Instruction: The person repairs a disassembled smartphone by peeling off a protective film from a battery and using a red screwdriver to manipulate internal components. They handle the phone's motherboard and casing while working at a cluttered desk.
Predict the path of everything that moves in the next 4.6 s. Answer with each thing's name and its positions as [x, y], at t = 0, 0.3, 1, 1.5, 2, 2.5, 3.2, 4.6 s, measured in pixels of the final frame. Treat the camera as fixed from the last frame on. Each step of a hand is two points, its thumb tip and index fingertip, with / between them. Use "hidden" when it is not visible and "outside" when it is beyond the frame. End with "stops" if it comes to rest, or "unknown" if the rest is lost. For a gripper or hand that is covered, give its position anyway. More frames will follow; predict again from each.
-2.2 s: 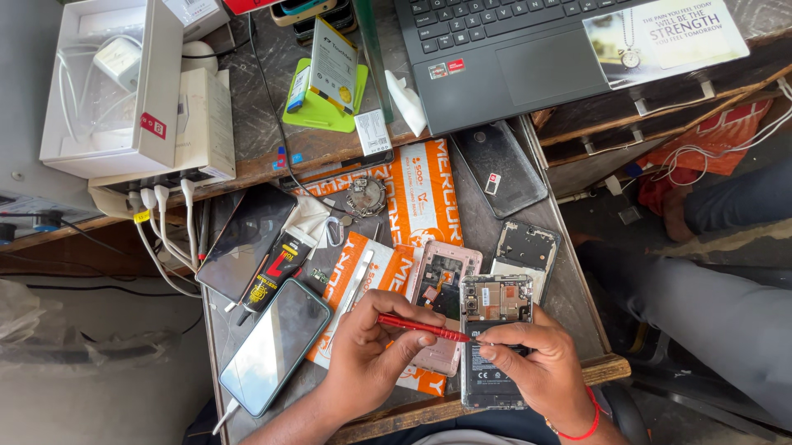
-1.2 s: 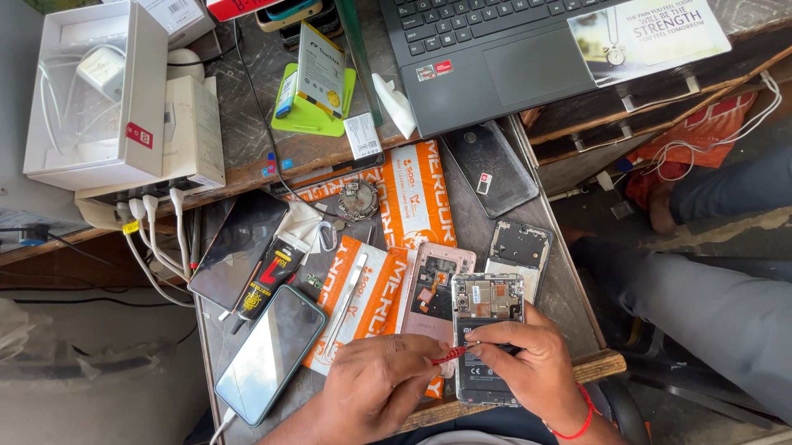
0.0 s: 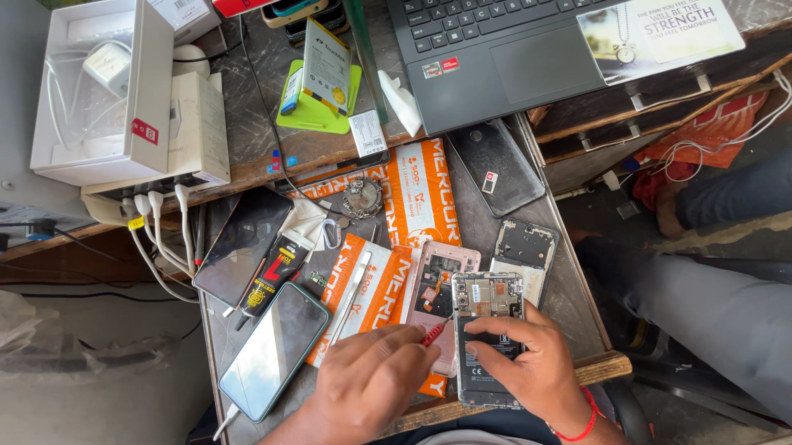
red screwdriver: [429, 337] [437, 339] [440, 336] [438, 337] hidden hidden hidden [400, 331]
left hand: [433, 352]/[418, 347] [431, 369]/[434, 346] [443, 372]/[462, 345] [444, 375]/[473, 347] [436, 375]/[466, 355] [430, 371]/[464, 348] [437, 369]/[468, 356] [422, 320]/[425, 312]
right hand: [474, 349]/[473, 328] [472, 350]/[471, 328] [471, 351]/[466, 320] [475, 354]/[466, 321] [476, 359]/[463, 321] [471, 360]/[462, 323] [478, 354]/[468, 322] [496, 336]/[483, 328]

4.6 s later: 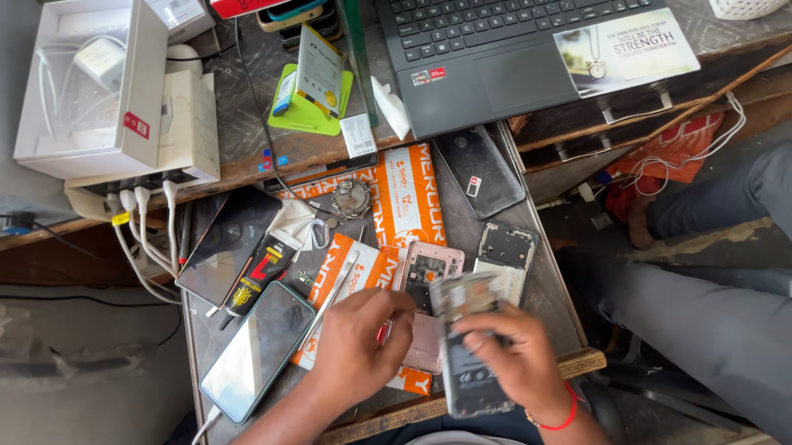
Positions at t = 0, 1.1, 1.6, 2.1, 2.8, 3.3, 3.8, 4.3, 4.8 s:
opened smartphone with black battery: [471, 345] [458, 352] [489, 293] [476, 313] [444, 361] [463, 359] [462, 364] [468, 359] [465, 357]
left hand: [405, 320]/[409, 311] [429, 349]/[430, 343] [435, 341]/[452, 330] [416, 318]/[427, 311] [420, 351]/[417, 342] [441, 346]/[444, 330] [438, 359]/[450, 334] [429, 337]/[428, 304] [435, 334]/[437, 312]
right hand: [477, 335]/[465, 328] [449, 366]/[443, 331] [468, 317]/[463, 292] [455, 281]/[448, 237] [439, 344]/[442, 275] [460, 333]/[463, 279] [461, 332]/[460, 280] [469, 325]/[468, 279] [465, 331]/[462, 285]

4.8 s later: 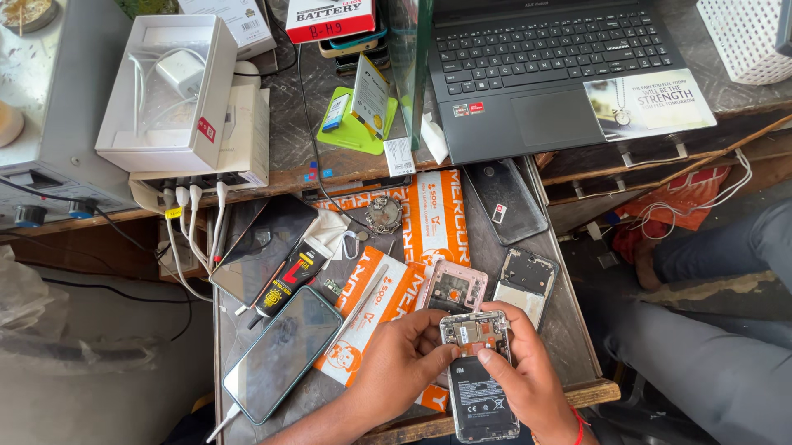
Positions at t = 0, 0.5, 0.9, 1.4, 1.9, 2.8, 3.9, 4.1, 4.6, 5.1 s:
opened smartphone with black battery: [480, 376] [483, 376] [482, 374] [482, 376] [482, 376] [483, 379] [509, 368] [539, 354] [537, 354] [530, 353]
pink phone casing: [452, 299] [452, 299] [452, 299] [452, 299] [452, 299] [452, 299] [452, 299] [452, 299] [456, 323] [443, 300]
left hand: [454, 351]/[457, 330] [455, 353]/[464, 320] [458, 356]/[462, 311] [459, 356]/[466, 318] [455, 354]/[468, 330] [455, 358]/[457, 345] [444, 335]/[443, 303] [418, 323]/[403, 312] [440, 341]/[415, 327] [420, 326]/[412, 319]
right hand: [482, 352]/[481, 308] [488, 342]/[485, 307] [488, 344]/[489, 310] [484, 354]/[490, 317] [486, 360]/[492, 320] [483, 362]/[489, 315] [523, 337]/[528, 298] [565, 325]/[563, 286] [570, 330]/[566, 285] [559, 330]/[560, 286]

